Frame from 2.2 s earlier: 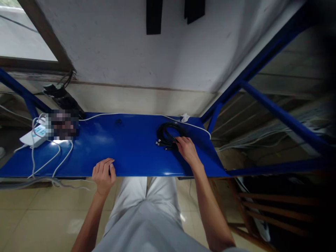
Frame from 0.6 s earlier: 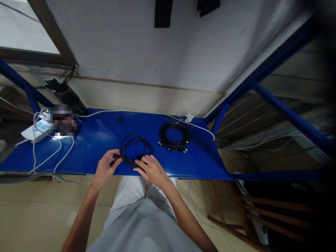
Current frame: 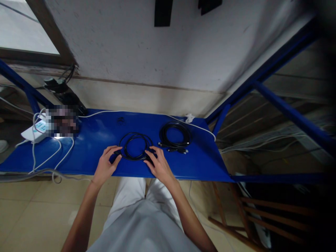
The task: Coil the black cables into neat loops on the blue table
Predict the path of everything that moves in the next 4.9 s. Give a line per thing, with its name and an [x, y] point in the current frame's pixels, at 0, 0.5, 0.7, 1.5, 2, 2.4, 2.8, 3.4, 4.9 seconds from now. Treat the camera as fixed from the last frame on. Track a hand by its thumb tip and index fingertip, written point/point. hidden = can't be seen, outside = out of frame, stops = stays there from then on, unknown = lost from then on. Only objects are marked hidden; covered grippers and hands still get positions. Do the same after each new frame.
coiled black cable: [135, 147] [138, 138] stops
small black twist tie: hidden hidden hidden hidden hidden hidden hidden [117, 123] [132, 128]
left hand: [121, 154]/[122, 148] [120, 136]/[122, 133] [121, 127]/[122, 121] [123, 127]/[123, 125] [123, 126]/[120, 123] [116, 125]/[118, 124] [116, 124]/[118, 123] [117, 123]/[119, 121] [131, 131]/[133, 127]
right hand: [146, 161]/[144, 150] [152, 158]/[147, 149] [148, 160]/[146, 150] [147, 152]/[145, 145] [147, 152]/[144, 145] [151, 148]/[153, 137] [154, 144]/[157, 137] [150, 136]/[148, 133] [131, 130]/[132, 129]

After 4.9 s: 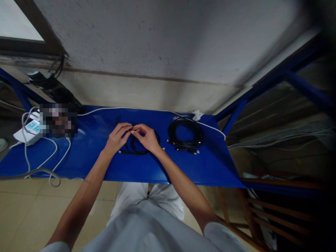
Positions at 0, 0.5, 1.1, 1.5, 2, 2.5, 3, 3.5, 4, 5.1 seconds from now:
coiled black cable: [140, 143] [140, 143] [140, 143] [140, 143] [140, 143] [144, 146] [146, 152] stops
small black twist tie: [132, 129] [134, 129] [136, 129] [134, 128] [148, 149] [149, 159] [152, 157] stops
left hand: [131, 132]/[133, 128] [132, 131]/[133, 129] [126, 125]/[126, 124] [126, 127]/[128, 126] [137, 146]/[139, 140] [145, 156]/[147, 154] [151, 158]/[158, 151] [150, 155]/[153, 151] [151, 155]/[152, 154] [152, 156]/[154, 154]
right hand: [132, 131]/[133, 130] [136, 127]/[137, 130] [135, 127]/[137, 128] [135, 127]/[137, 128] [150, 148]/[150, 149] [152, 159]/[151, 159] [153, 159]/[152, 158] [155, 158]/[153, 157] [155, 157]/[157, 153] [155, 158]/[155, 150]

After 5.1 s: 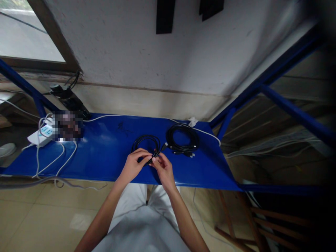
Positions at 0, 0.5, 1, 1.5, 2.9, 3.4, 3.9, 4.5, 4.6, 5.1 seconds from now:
left hand: [151, 156]/[152, 156] [150, 157]/[151, 155] [149, 158]/[150, 155] [150, 159]/[152, 157] [150, 158]/[152, 155] [150, 162]/[153, 161] [149, 162]/[151, 163] [150, 163]/[151, 162] [150, 164]/[152, 163] [145, 168]/[151, 165]
right hand: [154, 158]/[154, 152] [153, 159]/[153, 155] [153, 159]/[154, 157] [153, 158]/[153, 155] [149, 161]/[150, 157] [154, 165]/[152, 162] [149, 164]/[148, 163] stops

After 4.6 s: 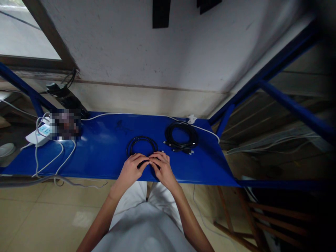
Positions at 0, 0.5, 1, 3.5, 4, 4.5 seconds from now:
coiled black cable: [142, 148] [141, 150] [119, 156] [96, 150] stops
left hand: [149, 162]/[150, 160] [144, 166]/[150, 163] [118, 173]/[125, 169] unknown
right hand: [151, 162]/[147, 160] [149, 162]/[148, 159] [171, 155]/[171, 147] unknown

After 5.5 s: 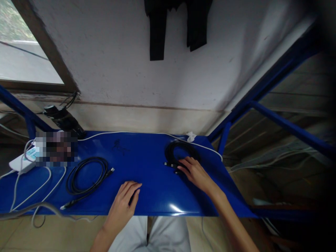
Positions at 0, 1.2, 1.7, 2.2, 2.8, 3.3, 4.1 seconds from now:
coiled black cable: [182, 155] [200, 135] [149, 165] [152, 169] [149, 170] [148, 171] [144, 176]
left hand: [137, 191]/[142, 185] [138, 192]/[143, 186] [146, 185]/[149, 171] [143, 197]/[148, 200] [141, 193]/[147, 184] [139, 191]/[145, 184] [144, 195]/[147, 187]
right hand: [180, 166]/[178, 162] [214, 143]/[214, 139] [162, 177]/[160, 179] [145, 187]/[144, 184] [154, 191]/[143, 186] [165, 190]/[151, 187] [124, 152]/[123, 146]

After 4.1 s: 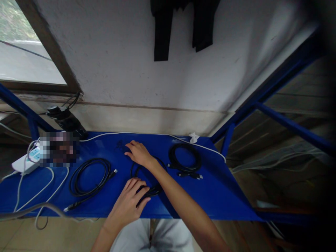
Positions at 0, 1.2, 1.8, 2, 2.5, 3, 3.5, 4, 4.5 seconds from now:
coiled black cable: [147, 178] [148, 166] stops
left hand: [147, 197]/[150, 189] [150, 186]/[157, 175] [151, 185]/[155, 174] [155, 188]/[155, 180] [148, 183]/[152, 181] [147, 184]/[152, 184] [150, 182]/[151, 183] [151, 182]/[153, 180] [152, 182]/[154, 181]
right hand: [126, 153]/[125, 147] [162, 188]/[159, 182] [156, 182]/[153, 182] [159, 181]/[156, 181] [157, 183]/[155, 184] [156, 184]/[155, 186] [157, 184]/[156, 186] [157, 184]/[157, 183] [156, 185]/[160, 177]

